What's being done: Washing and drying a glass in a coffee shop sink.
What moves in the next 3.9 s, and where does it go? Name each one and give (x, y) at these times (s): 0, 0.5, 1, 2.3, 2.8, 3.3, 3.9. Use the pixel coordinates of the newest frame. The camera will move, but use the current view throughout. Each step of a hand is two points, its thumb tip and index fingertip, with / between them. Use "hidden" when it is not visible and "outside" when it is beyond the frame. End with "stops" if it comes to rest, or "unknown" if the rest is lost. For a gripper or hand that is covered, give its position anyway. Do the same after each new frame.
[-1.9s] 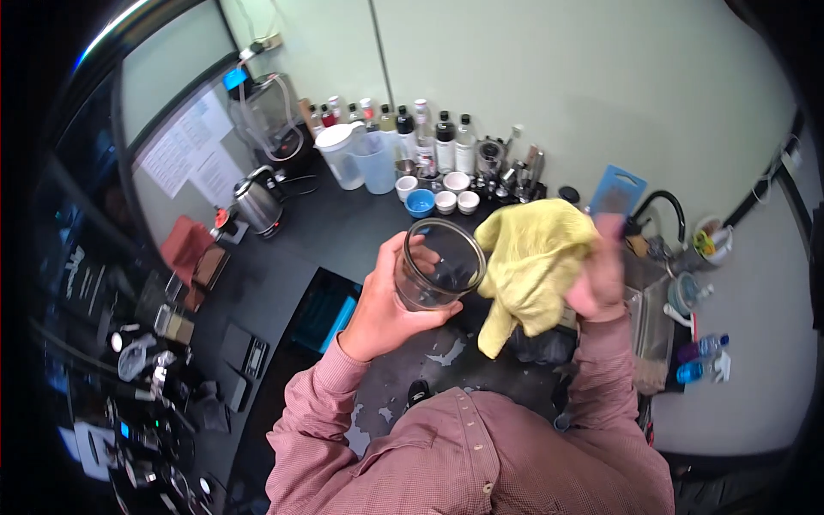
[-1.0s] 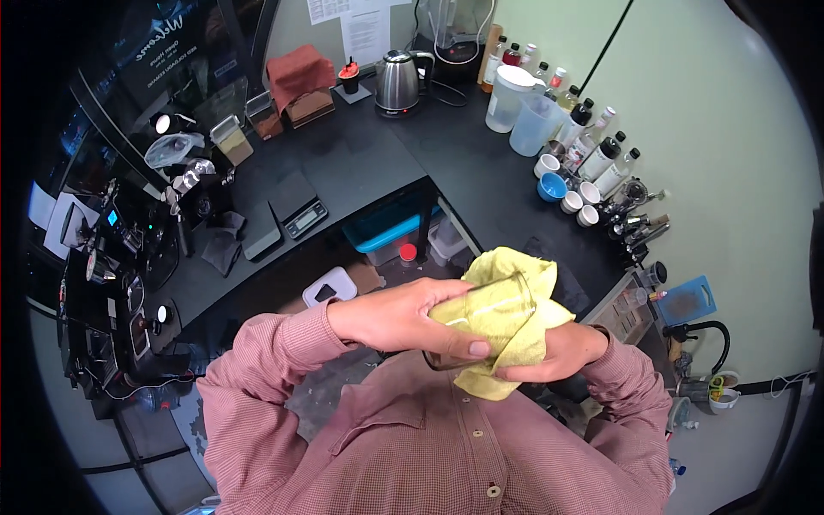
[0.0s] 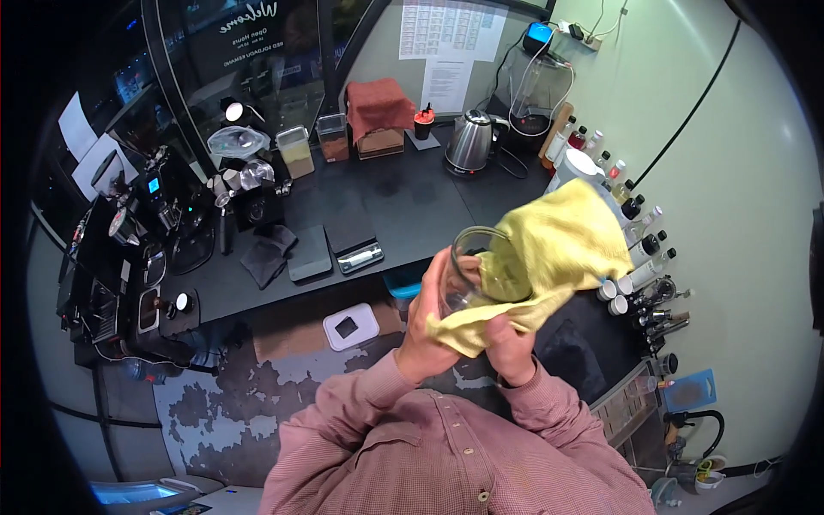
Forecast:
clear drinking glass: (480, 273) (537, 338) (481, 369) (518, 282) (539, 354) (614, 325) (580, 237)
yellow cloth: (547, 257) (516, 337) (467, 380) (459, 265) (511, 358) (569, 321) (489, 262)
left hand: (496, 326)/(450, 245) (462, 353)/(446, 323) (485, 385)/(452, 331) (461, 291)/(464, 254) (507, 388)/(519, 380) (560, 335)/(582, 314) (456, 232)/(483, 241)
right hand: (477, 316)/(497, 258) (561, 365)/(514, 306) (495, 395)/(459, 324) (470, 310)/(516, 253) (523, 378)/(537, 323) (583, 340)/(602, 298) (562, 245)/(587, 234)

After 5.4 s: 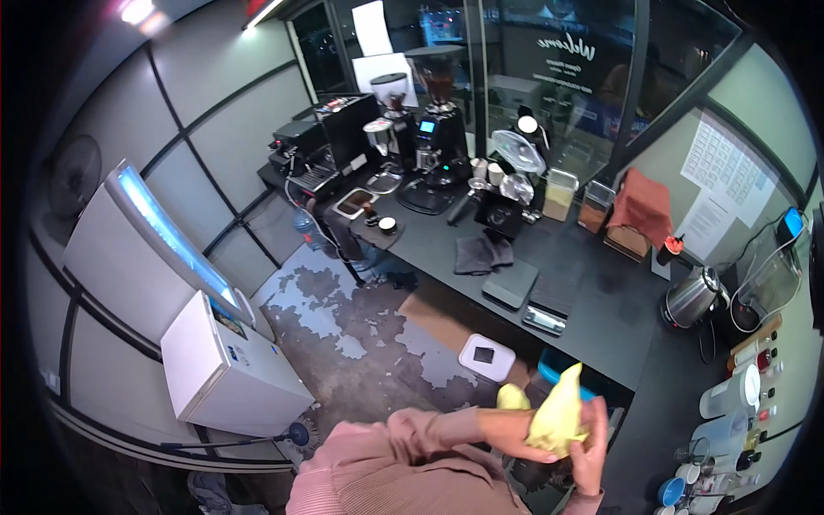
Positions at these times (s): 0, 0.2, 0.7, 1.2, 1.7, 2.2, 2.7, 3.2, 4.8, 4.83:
yellow cloth: (554, 415) (478, 438) (345, 378) (268, 297) (258, 210) (278, 130) (334, 109) stops
left hand: (552, 458)/(563, 445) (474, 451)/(479, 436) (311, 362)/(308, 344) (223, 300)/(228, 283) (205, 193)/(211, 196) (251, 105)/(253, 105) (338, 92)/(337, 84) (307, 115)/(312, 101) (409, 322)/(431, 323) (421, 322)/(443, 323)
right hand: (571, 441)/(595, 402) (502, 441)/(508, 418) (329, 372)/(325, 353) (269, 265)/(261, 250) (273, 169)/(274, 164) (299, 101)/(303, 99) (359, 91)/(368, 85) (304, 122)/(314, 113) (339, 344)/(355, 352) (346, 348)/(362, 356)

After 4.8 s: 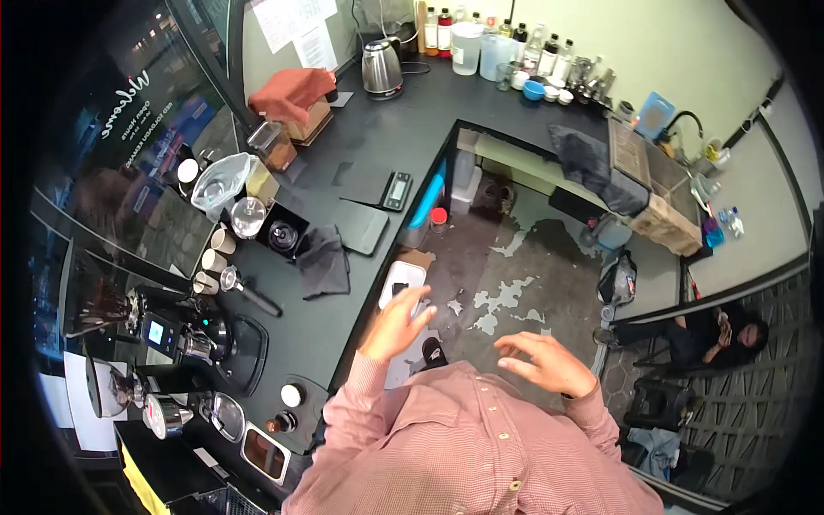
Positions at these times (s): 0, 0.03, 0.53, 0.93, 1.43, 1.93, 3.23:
left hand: (433, 313)/(427, 291) (430, 299)/(423, 277) (455, 204)/(449, 191) (521, 189)/(517, 185) (481, 160)/(476, 161) (440, 161)/(432, 163) (529, 276)/(523, 272)
right hand: (504, 365)/(501, 347) (506, 355)/(503, 337) (528, 246)/(526, 240) (554, 176)/(557, 181) (544, 153)/(547, 169) (484, 140)/(491, 144) (528, 248)/(522, 246)

